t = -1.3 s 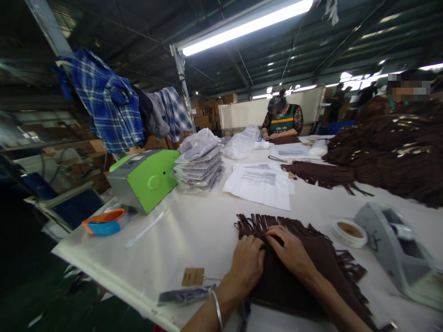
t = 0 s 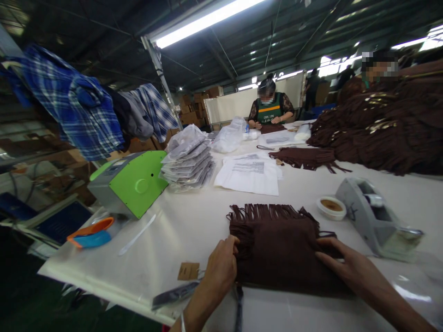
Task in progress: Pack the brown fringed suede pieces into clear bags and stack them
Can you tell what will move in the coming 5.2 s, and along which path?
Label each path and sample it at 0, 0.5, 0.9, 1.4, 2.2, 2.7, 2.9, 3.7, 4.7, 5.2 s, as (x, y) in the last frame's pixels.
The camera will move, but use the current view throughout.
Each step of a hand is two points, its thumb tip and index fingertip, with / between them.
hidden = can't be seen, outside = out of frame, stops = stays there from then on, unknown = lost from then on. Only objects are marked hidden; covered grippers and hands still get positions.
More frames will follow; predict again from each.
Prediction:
brown fringed suede pouch: (281, 254) (274, 254) (276, 256) (275, 254) (273, 253) (276, 252) (277, 250) (269, 244) (257, 250) (259, 257)
left hand: (227, 256)/(237, 245) (225, 240)/(227, 224) (257, 243)/(256, 225) (238, 236)/(244, 223) (238, 236)/(245, 217) (253, 236)/(250, 217) (275, 262)/(270, 226) (263, 259)/(282, 242) (246, 234)/(253, 232) (248, 258)/(244, 233)
right hand: (316, 252)/(315, 244) (310, 255)/(309, 247) (310, 255)/(308, 247) (310, 255)/(308, 247) (311, 255)/(310, 246) (318, 244)/(313, 239) (343, 239)/(336, 234) unknown

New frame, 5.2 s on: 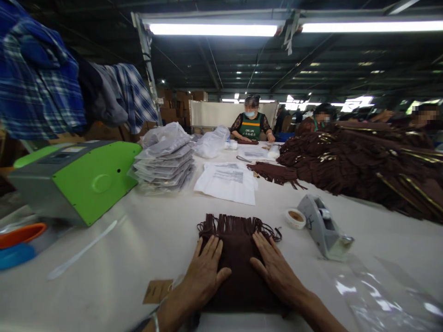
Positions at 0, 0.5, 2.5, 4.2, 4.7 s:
brown fringed suede pouch: (239, 269) (239, 280) (241, 263) (234, 269) (245, 279)
left hand: (228, 272)/(225, 244) (234, 288)/(233, 251) (203, 221)/(200, 233) (187, 250)/(201, 244) (200, 282)/(215, 278)
right hand: (251, 262)/(251, 238) (258, 305)/(245, 271) (291, 236)/(290, 243) unknown

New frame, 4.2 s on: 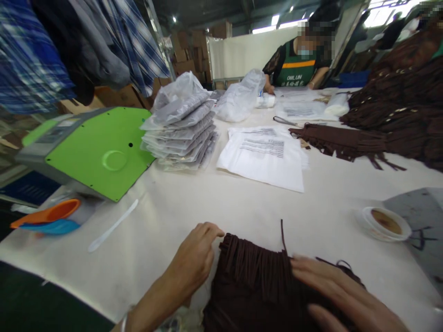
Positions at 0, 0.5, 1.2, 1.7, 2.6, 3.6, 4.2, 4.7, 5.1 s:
brown fringed suede pouch: (277, 304) (294, 321) (281, 321) (285, 322) outside outside outside outside (289, 326)
left hand: (207, 255)/(225, 246) (225, 302)/(246, 300) (260, 232)/(272, 232) (275, 233)/(279, 235) (279, 266)/(291, 264) (286, 290)/(319, 300) (300, 261)/(326, 256) (345, 331)/outside outside

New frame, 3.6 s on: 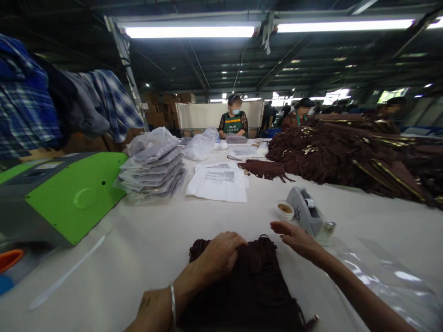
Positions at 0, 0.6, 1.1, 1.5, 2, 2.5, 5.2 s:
left hand: (231, 254)/(247, 252) (241, 240)/(254, 232) (264, 270)/(275, 267) (262, 292)/(278, 293) (251, 246)/(261, 245) (260, 277)/(265, 280) (179, 314)/(189, 291)
right hand: (281, 240)/(269, 228) (270, 255)/(258, 251) (283, 280)/(273, 274) (273, 249)/(260, 249) (285, 286)/(272, 293) (274, 243)/(257, 238) (251, 330)/(250, 287)

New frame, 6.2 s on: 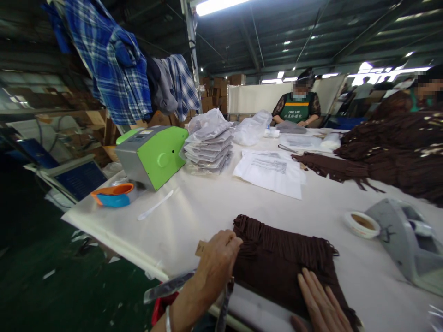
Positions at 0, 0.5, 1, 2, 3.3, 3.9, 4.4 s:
left hand: (237, 247)/(243, 248) (236, 245)/(238, 249) (230, 244)/(232, 248) (264, 242)/(272, 236) (250, 218)/(248, 204) (256, 248)/(259, 225) (264, 241)/(270, 227)
right hand: (295, 314)/(302, 280) (295, 312)/(303, 278) (294, 312)/(302, 279) (295, 318)/(295, 282) (354, 288)/(343, 268) (302, 276)/(300, 248) (336, 258)/(314, 242)

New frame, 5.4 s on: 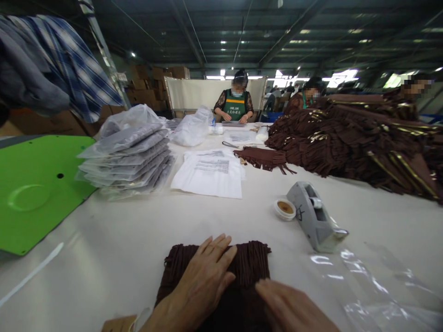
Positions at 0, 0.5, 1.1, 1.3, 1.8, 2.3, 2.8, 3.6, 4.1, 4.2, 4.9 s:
left hand: (227, 271)/(238, 251) (242, 270)/(243, 235) (246, 278)/(247, 242) (252, 292)/(253, 249) (244, 260)/(251, 232) (241, 245)/(252, 235) (250, 258)/(255, 241) (250, 247)/(253, 252) (255, 262)/(267, 258) (257, 278)/(268, 270) (246, 280)/(253, 248)
right hand: (272, 302)/(256, 277) (274, 252)/(265, 237) (271, 253)/(260, 238) (274, 247)/(264, 239) (268, 254)/(254, 242) unknown

